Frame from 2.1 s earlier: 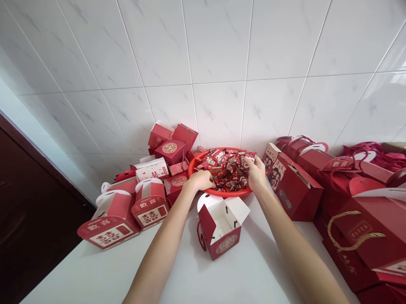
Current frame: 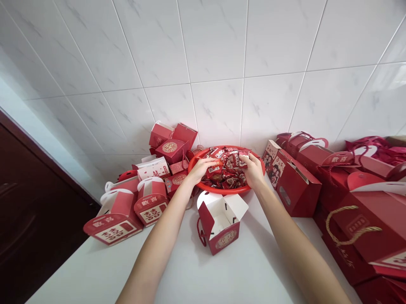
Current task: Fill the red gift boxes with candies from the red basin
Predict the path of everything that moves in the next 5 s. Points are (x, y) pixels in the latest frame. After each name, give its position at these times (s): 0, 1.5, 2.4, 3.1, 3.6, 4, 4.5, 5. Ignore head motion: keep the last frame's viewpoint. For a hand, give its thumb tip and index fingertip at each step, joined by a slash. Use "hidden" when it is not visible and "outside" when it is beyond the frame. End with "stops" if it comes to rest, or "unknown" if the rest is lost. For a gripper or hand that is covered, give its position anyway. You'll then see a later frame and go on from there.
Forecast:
red gift box with round gold emblem: (219, 224) (219, 224) (219, 224) (208, 238) (207, 241) (222, 243) (227, 245) (241, 240)
handful of red wrapped candies: (230, 161) (226, 167) (218, 228) hidden hidden hidden hidden hidden
left hand: (217, 163)/(220, 161) (216, 174)/(222, 161) (208, 205)/(198, 209) (202, 225)/(210, 203) (200, 218)/(203, 207) (212, 237)/(216, 221) (224, 244)/(224, 233) (236, 231)/(233, 218)
right hand: (239, 155)/(240, 155) (230, 160)/(229, 160) (222, 194)/(227, 197) (216, 226)/(217, 216) (204, 268)/(206, 257) (223, 243)/(224, 222) (231, 226)/(233, 231) (235, 229)/(239, 231)

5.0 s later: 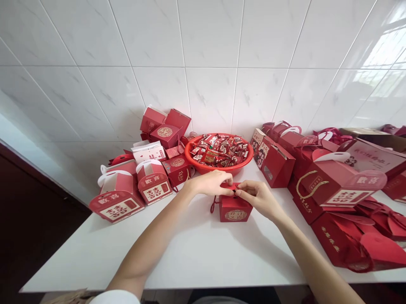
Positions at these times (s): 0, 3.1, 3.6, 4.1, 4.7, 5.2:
red gift box with white label and cord handles: (154, 182) (154, 184) (180, 193) (219, 195) (215, 200) (223, 207)
left hand: (233, 194)/(230, 188) (158, 162)/(155, 157) (184, 171)/(179, 170) (223, 172)/(226, 178) (204, 203)/(212, 177) (207, 213)/(226, 184)

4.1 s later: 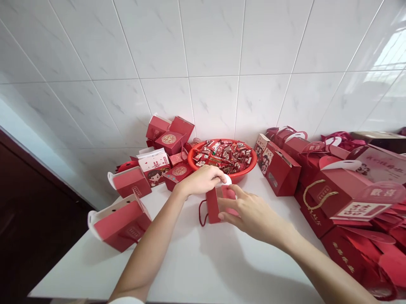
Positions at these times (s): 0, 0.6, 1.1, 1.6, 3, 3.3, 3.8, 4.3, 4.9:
red gift box with white label and cord handles: (221, 203) (218, 209) (225, 216) (233, 204) (230, 206) stops
left hand: (224, 181)/(228, 186) (205, 213)/(214, 184) (208, 223)/(229, 193) (215, 194)/(207, 191) (213, 170)/(217, 163) (215, 176)/(217, 172) (223, 159)/(217, 166) (215, 159)/(221, 157) (218, 166)/(220, 158)
right hand: (221, 212)/(219, 211) (222, 197)/(227, 188) (242, 221)/(240, 188) (240, 207)/(242, 186) (228, 164)/(227, 160) (229, 152)/(231, 152) (230, 151)/(232, 149) stops

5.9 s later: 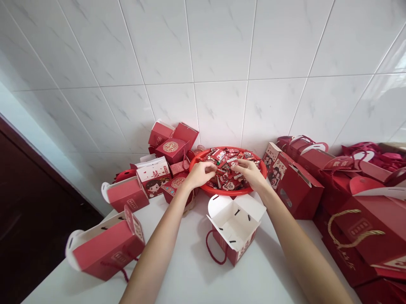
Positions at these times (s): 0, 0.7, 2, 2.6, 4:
handful of red wrapped candies: (226, 171) (231, 173) (230, 171) (231, 213) (235, 235)
left hand: (215, 175)/(218, 172) (217, 191)/(215, 191) (222, 167)/(216, 169) (231, 178)/(232, 178) (224, 166)/(216, 172)
right hand: (229, 167)/(232, 167) (235, 159)/(239, 162) (237, 159)/(240, 163) (245, 152)/(241, 155) (241, 162)/(240, 164)

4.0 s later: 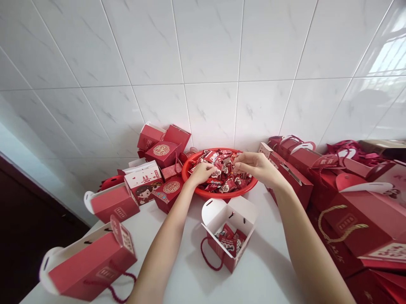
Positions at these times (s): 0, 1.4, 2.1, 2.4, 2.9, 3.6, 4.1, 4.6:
red gift box with white label and cord handles: (228, 235) (227, 260) (231, 261) (232, 260) (233, 258) (231, 243) (231, 245) (246, 244)
left hand: (217, 168)/(210, 175) (217, 243)/(213, 225) (226, 238)/(218, 232) (237, 250)/(224, 249) (232, 255)/(222, 239) (225, 257)/(229, 223) (229, 229)/(234, 198) (263, 257)/(264, 197)
right hand: (234, 165)/(233, 167) (245, 272)/(235, 239) unknown

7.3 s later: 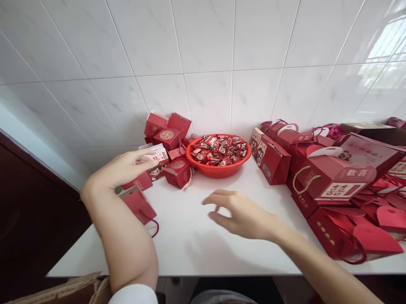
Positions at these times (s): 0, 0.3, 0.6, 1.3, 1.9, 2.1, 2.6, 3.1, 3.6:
red gift box with white label and cord handles: (136, 207) (138, 204) (139, 203) (204, 191) (218, 187) stops
left hand: (158, 162)/(154, 153) (167, 155)/(165, 147) (171, 151)/(171, 145) (199, 171)/(194, 174) (211, 153)/(215, 149) (220, 159)/(225, 150) (213, 164)/(223, 149) (215, 165)/(225, 154) (210, 153)/(215, 147)
right hand: (211, 214)/(201, 207) (136, 210)/(125, 198) (133, 212)/(128, 194) (222, 179)/(221, 179) (225, 159)/(221, 162) (209, 166)/(210, 165) (207, 178)/(209, 167) (213, 180)/(214, 169) (233, 149)/(229, 151)

